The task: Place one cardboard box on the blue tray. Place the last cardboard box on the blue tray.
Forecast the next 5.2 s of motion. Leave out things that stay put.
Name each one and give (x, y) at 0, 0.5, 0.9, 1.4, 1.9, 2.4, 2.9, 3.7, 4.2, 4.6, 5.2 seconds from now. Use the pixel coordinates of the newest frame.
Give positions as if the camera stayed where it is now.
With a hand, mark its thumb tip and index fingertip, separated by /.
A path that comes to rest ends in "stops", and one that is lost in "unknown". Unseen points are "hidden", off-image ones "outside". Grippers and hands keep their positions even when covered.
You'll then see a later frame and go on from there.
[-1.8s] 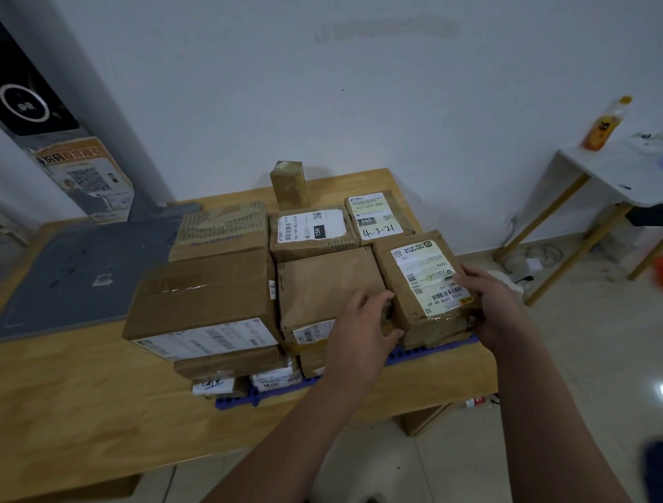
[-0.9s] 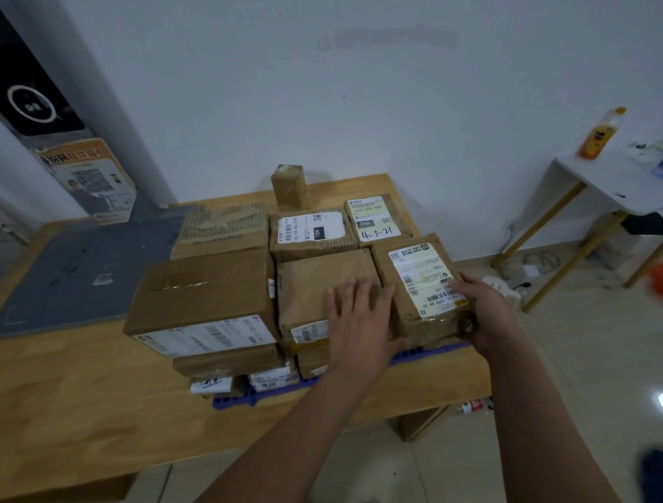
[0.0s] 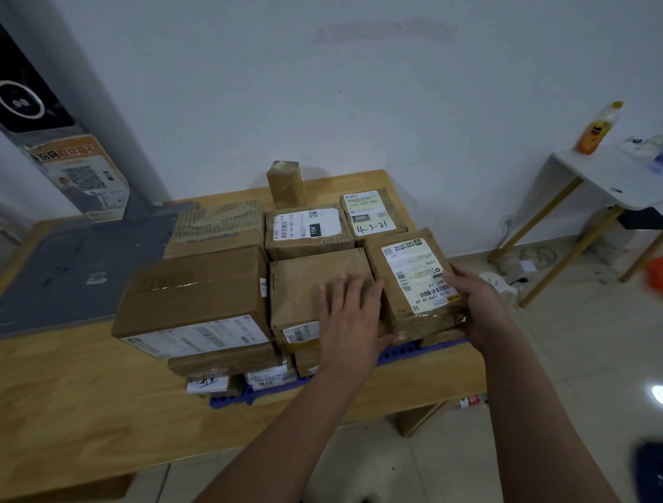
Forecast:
small narrow taped cardboard box: (286, 184) (286, 184) (286, 184) (286, 184) (286, 184) (286, 184) (286, 184) (277, 183) (271, 197) (278, 193) (295, 117)
left hand: (398, 337)/(376, 278) (399, 347)/(376, 282) (397, 327)/(360, 271) (396, 329)/(365, 273) (382, 280)/(358, 246) (268, 161)/(262, 128) (236, 147)/(236, 144) (270, 170)/(257, 169) (275, 178)/(270, 179) (272, 190)/(267, 191) (292, 123)/(280, 100)
right hand: (440, 277)/(440, 264) (445, 277)/(449, 262) (437, 276)/(440, 258) (435, 272)/(446, 253) (443, 239)/(462, 213) (308, 154)/(312, 109) (266, 153)/(273, 132) (273, 172)/(280, 171) (272, 180)/(273, 183) (276, 180)/(291, 187) (301, 114)/(304, 126)

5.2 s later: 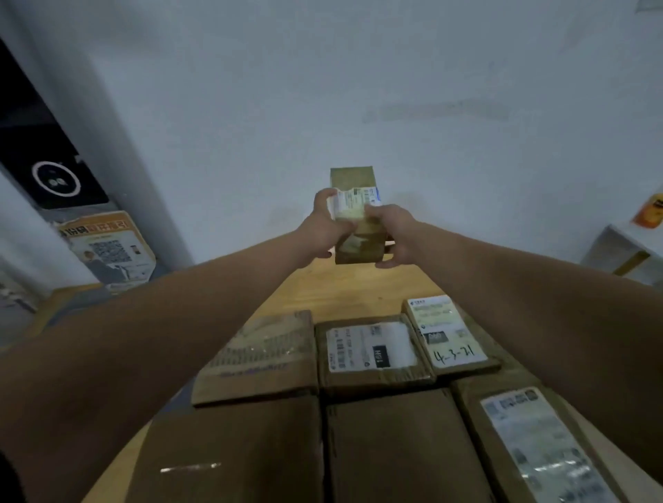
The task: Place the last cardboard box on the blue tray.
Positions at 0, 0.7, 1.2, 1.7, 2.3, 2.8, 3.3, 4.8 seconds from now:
small narrow taped cardboard box: (357, 215) (655, 345) (614, 420) (602, 427) (614, 435) (635, 463) stops
left hand: (355, 222)/(339, 194) (597, 337)/(552, 290) (595, 432)/(524, 375) (589, 435)/(519, 369) (593, 432)/(518, 367) (525, 393)/(473, 346) (453, 412)/(410, 368) outside/(517, 440)
right hand: (364, 210)/(364, 220) (613, 300)/(592, 309) (580, 376)/(558, 383) (555, 380)/(540, 393) (558, 380)/(556, 393) (538, 339)/(538, 310) (460, 381)/(447, 325) (482, 351)/(469, 326)

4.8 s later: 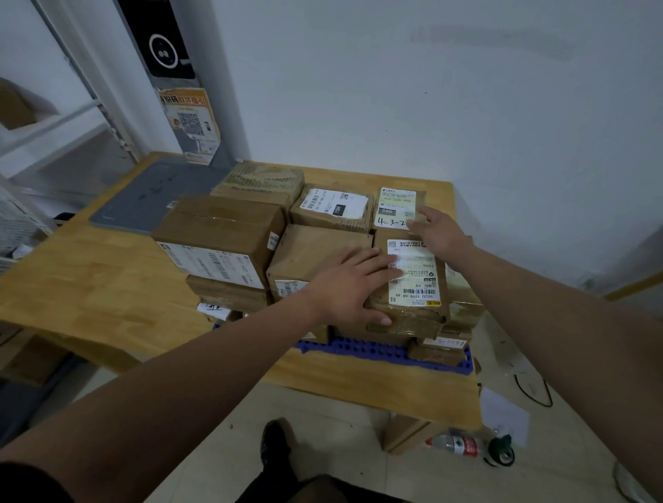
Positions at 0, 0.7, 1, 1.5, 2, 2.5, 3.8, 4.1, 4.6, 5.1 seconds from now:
left hand: (391, 318)/(398, 266) (391, 325)/(399, 269) (364, 245)/(368, 215) (288, 206)/(272, 181) (289, 204)/(279, 187) (264, 192)/(224, 133) (269, 192)/(248, 158) (310, 207)/(303, 174) (370, 239)/(359, 216) (368, 237)/(356, 216)
right hand: (407, 219)/(413, 208) (396, 216)/(405, 199) (375, 204)/(384, 183) (340, 219)/(349, 198) (337, 220)/(348, 197) (329, 230)/(337, 194) (346, 224)/(357, 196) (383, 216)/(401, 190) (444, 221)/(475, 226) (442, 214)/(460, 228)

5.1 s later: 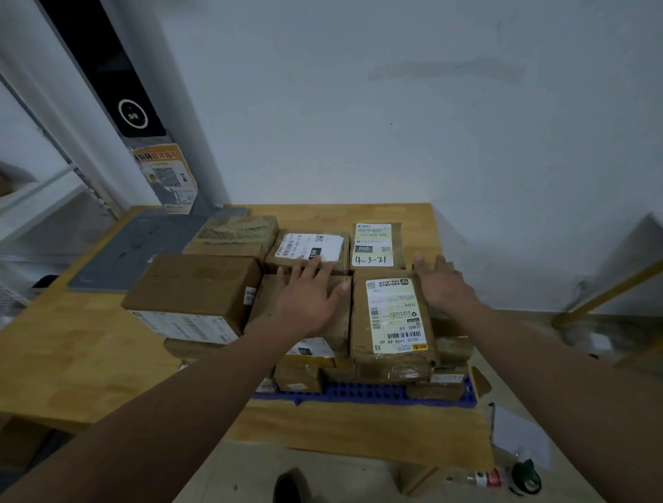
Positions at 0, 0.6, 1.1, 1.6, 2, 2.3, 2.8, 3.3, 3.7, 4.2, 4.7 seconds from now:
small narrow taped cardboard box: (451, 328) (451, 328) (451, 328) (451, 328) (447, 308) (448, 310) (445, 310) (447, 320) (447, 320) (447, 320) hidden
left hand: (345, 280)/(332, 258) (368, 290)/(354, 260) (357, 280)/(345, 253) (333, 266)/(320, 246) (389, 290)/(383, 258) (395, 307)/(392, 271) (393, 305)/(391, 268) (388, 297)/(386, 265) (326, 267)/(319, 242) (222, 257)/(210, 229) (178, 255)/(176, 245)
right hand: (417, 247)/(439, 255) (390, 242)/(384, 261) (380, 260)/(387, 245) (411, 245)/(418, 233) (462, 263)/(460, 295) (462, 286)/(438, 311) (459, 284)/(436, 310) (458, 268)/(468, 268) (369, 248)/(381, 223) (287, 258)/(294, 225) (225, 240)/(233, 212)

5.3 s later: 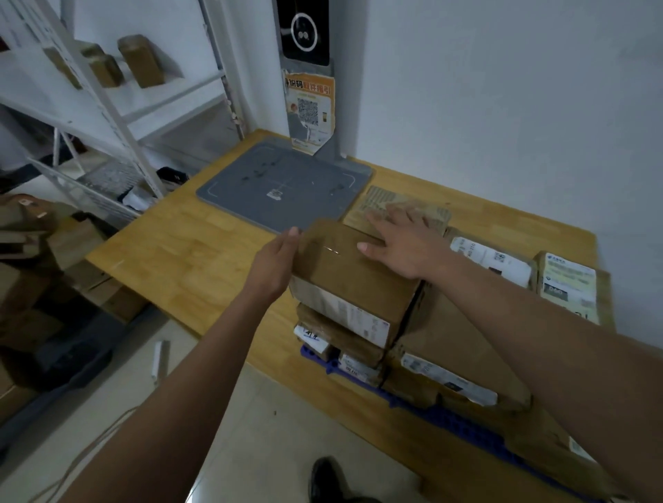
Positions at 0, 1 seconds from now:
left hand: (295, 226)/(302, 229) (289, 301)/(311, 320)

